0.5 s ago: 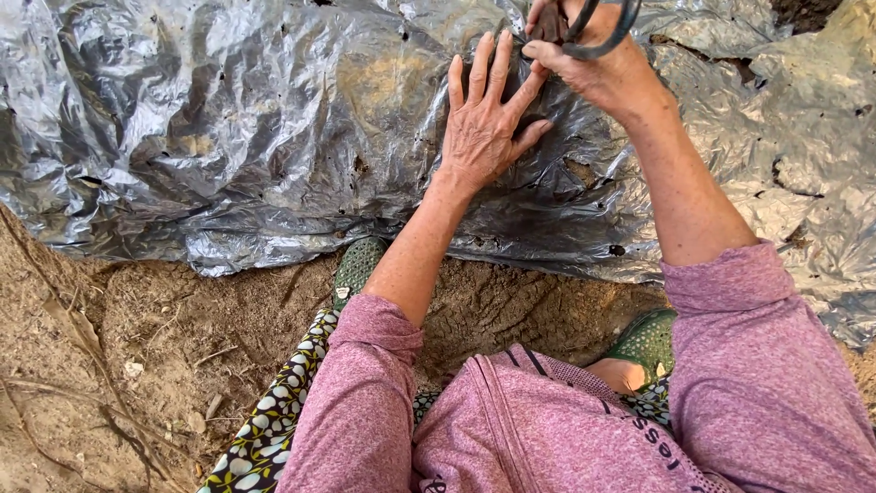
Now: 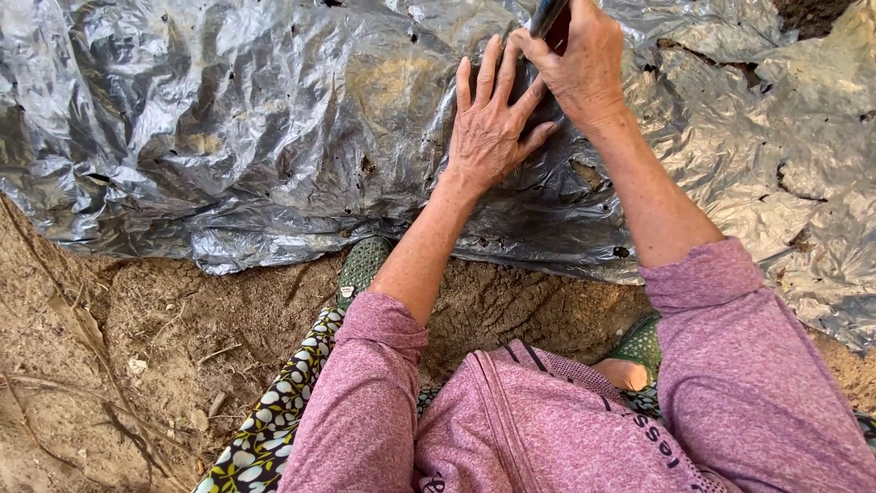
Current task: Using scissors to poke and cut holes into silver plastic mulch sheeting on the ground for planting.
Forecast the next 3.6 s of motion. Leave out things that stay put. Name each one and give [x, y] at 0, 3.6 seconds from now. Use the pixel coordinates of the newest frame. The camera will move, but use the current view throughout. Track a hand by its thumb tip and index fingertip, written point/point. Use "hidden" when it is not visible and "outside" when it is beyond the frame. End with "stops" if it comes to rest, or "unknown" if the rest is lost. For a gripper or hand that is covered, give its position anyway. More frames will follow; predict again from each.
large metal scissors with dark blue loop handles: [550, 19] [863, 113]
left hand: [556, 118]/[550, 62] [729, 172]/[768, 114]
right hand: [515, 30]/[555, 14] [813, 126]/[821, 87]

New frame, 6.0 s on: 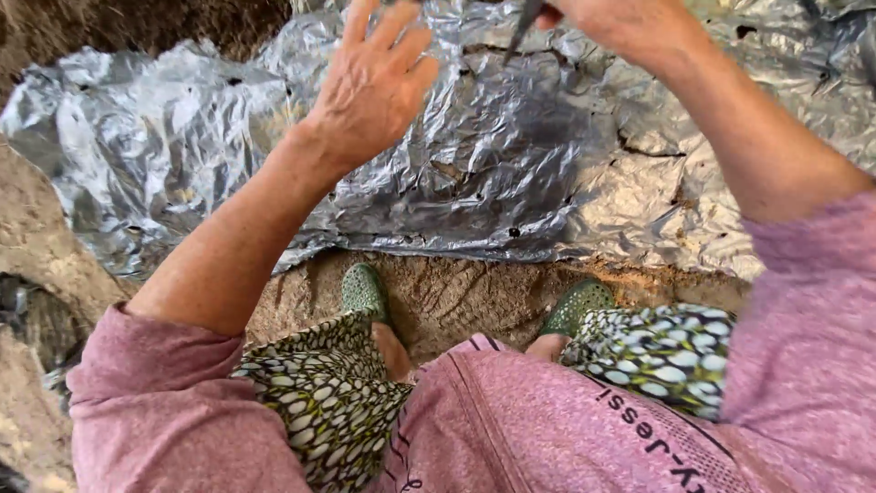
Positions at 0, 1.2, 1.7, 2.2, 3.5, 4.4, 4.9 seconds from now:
large metal scissors with dark blue loop handles: hidden [444, 171] [435, 188] [443, 178] [435, 205] [440, 203] [453, 216]
left hand: [422, 59]/[412, 74] [411, 238]/[416, 197] [410, 239]/[418, 199] [414, 239]/[420, 197] [422, 231]/[428, 186] stops

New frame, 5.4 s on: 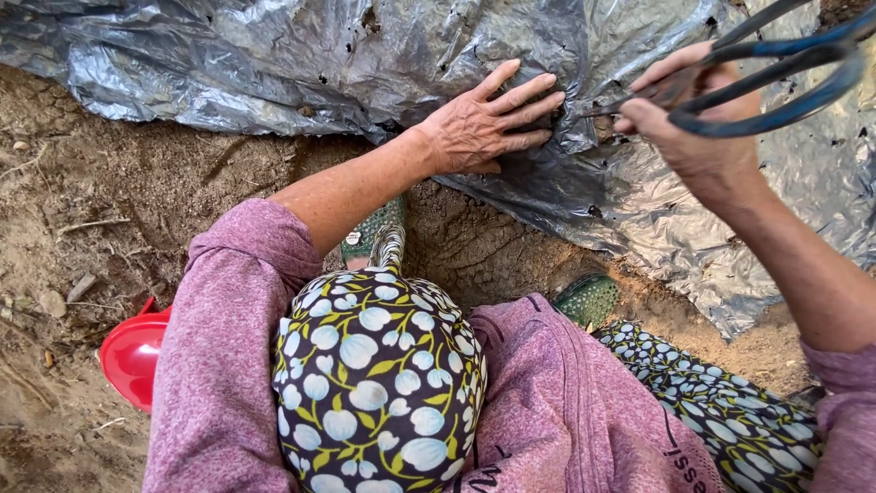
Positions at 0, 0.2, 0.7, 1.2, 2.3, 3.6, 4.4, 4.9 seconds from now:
large metal scissors with dark blue loop handles: [705, 88] [730, 92] [819, 127] [810, 233] [688, 241] [621, 202] [700, 210] [792, 270]
left hand: [495, 175]/[551, 132] [491, 174]/[546, 130] [456, 142]/[498, 96] [589, 105]/[576, 106] [584, 173]/[667, 143] [605, 184]/[671, 146] [583, 177]/[664, 143] [598, 199]/[674, 163]
right hand: [620, 99]/[639, 89] [652, 106]/[668, 93] [731, 130]/[742, 119] [748, 207]/[760, 192] [643, 226]/[670, 201] [596, 190]/[613, 168] [649, 196]/[668, 177] [743, 239]/[759, 233]

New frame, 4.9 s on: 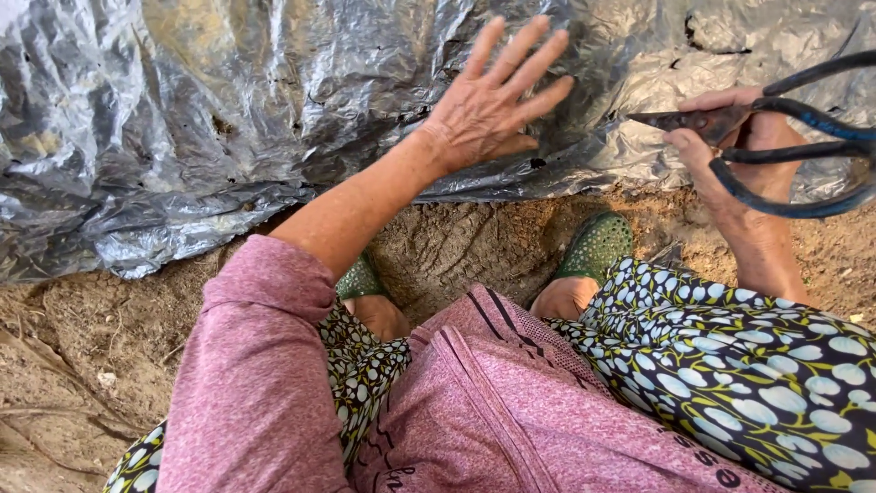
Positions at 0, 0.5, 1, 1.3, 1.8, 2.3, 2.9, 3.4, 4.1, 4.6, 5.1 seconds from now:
large metal scissors with dark blue loop handles: [750, 130] [700, 151] [644, 166] [637, 149] [838, 141] [852, 158] [776, 160] [769, 129] outside [867, 121] [736, 58]
left hand: [531, 149]/[574, 77] [607, 145]/[655, 66] [615, 146]/[653, 65] [612, 135]/[649, 67] [598, 144]/[650, 63] [703, 136]/[757, 87] [689, 142]/[747, 77] [682, 140]/[742, 75] [683, 143]/[743, 71] [566, 8]/outside [231, 51]/[239, 46]
right hand: [671, 125]/[690, 106] [645, 143]/[660, 121] [616, 155]/[613, 127] [593, 145]/[622, 111] [763, 127]/[786, 114] [796, 137]/[817, 130] [730, 142]/[753, 122] [718, 116]/[744, 107] outside outside/[865, 107] [722, 64]/[708, 43]

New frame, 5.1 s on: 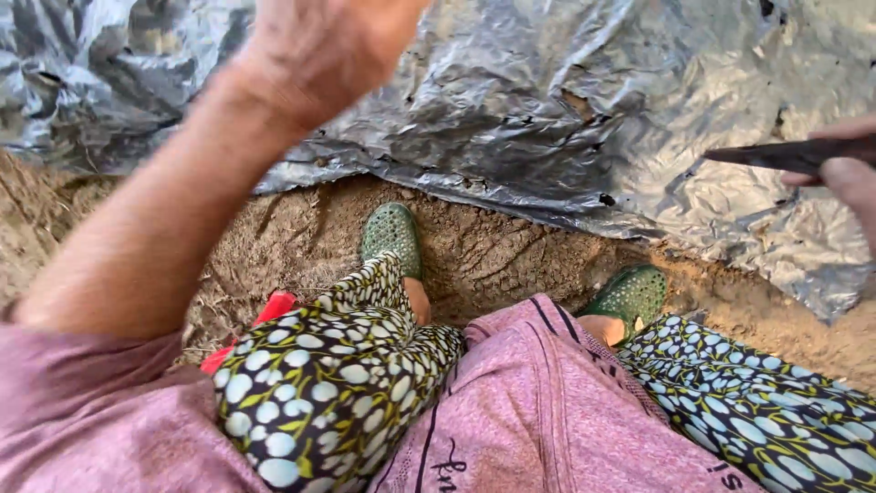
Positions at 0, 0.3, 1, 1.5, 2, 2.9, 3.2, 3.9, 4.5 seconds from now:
large metal scissors with dark blue loop handles: [838, 155] [646, 138] [449, 81] [434, 97] [431, 126] [422, 143] [430, 114] [430, 117] [430, 69]
left hand: [424, 17]/[438, 14] [449, 144]/[469, 135] [420, 107]/[412, 80] [422, 121]/[405, 53] [420, 106]/[401, 55] [413, 105]/[403, 56] [424, 112]/[401, 54] [422, 117]/[401, 55] [420, 125]/[403, 54]
right hand: [826, 156]/[812, 136] [593, 167]/[585, 128] [410, 93]/[406, 77] [409, 109]/[402, 90] [408, 125]/[394, 108] [406, 145]/[375, 119] [399, 119]/[391, 100] [404, 120]/[381, 110] [403, 94]/[390, 78]

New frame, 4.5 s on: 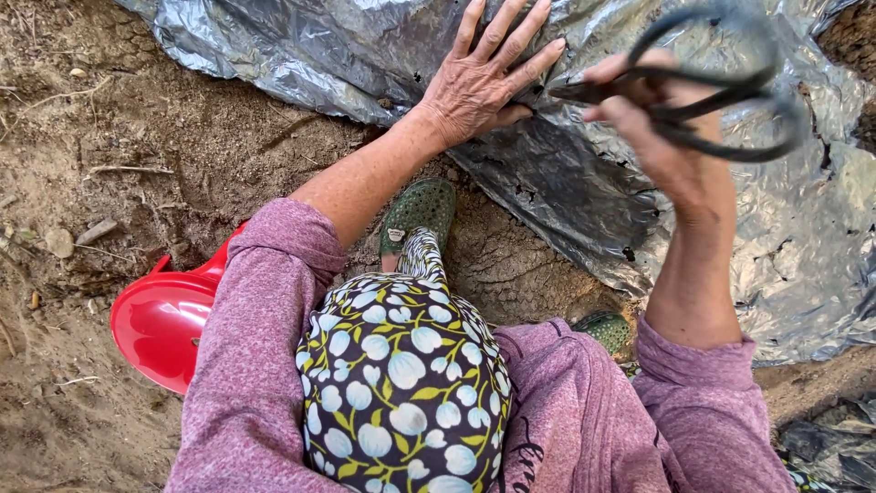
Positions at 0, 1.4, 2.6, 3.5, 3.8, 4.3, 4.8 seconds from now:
large metal scissors with dark blue loop handles: [657, 93] [686, 32] [513, 45] outside outside outside outside
right hand: [604, 100]/[600, 76] [623, 24]/outside [486, 48]/[478, 13] [527, 1]/outside outside outside [522, 2]/outside

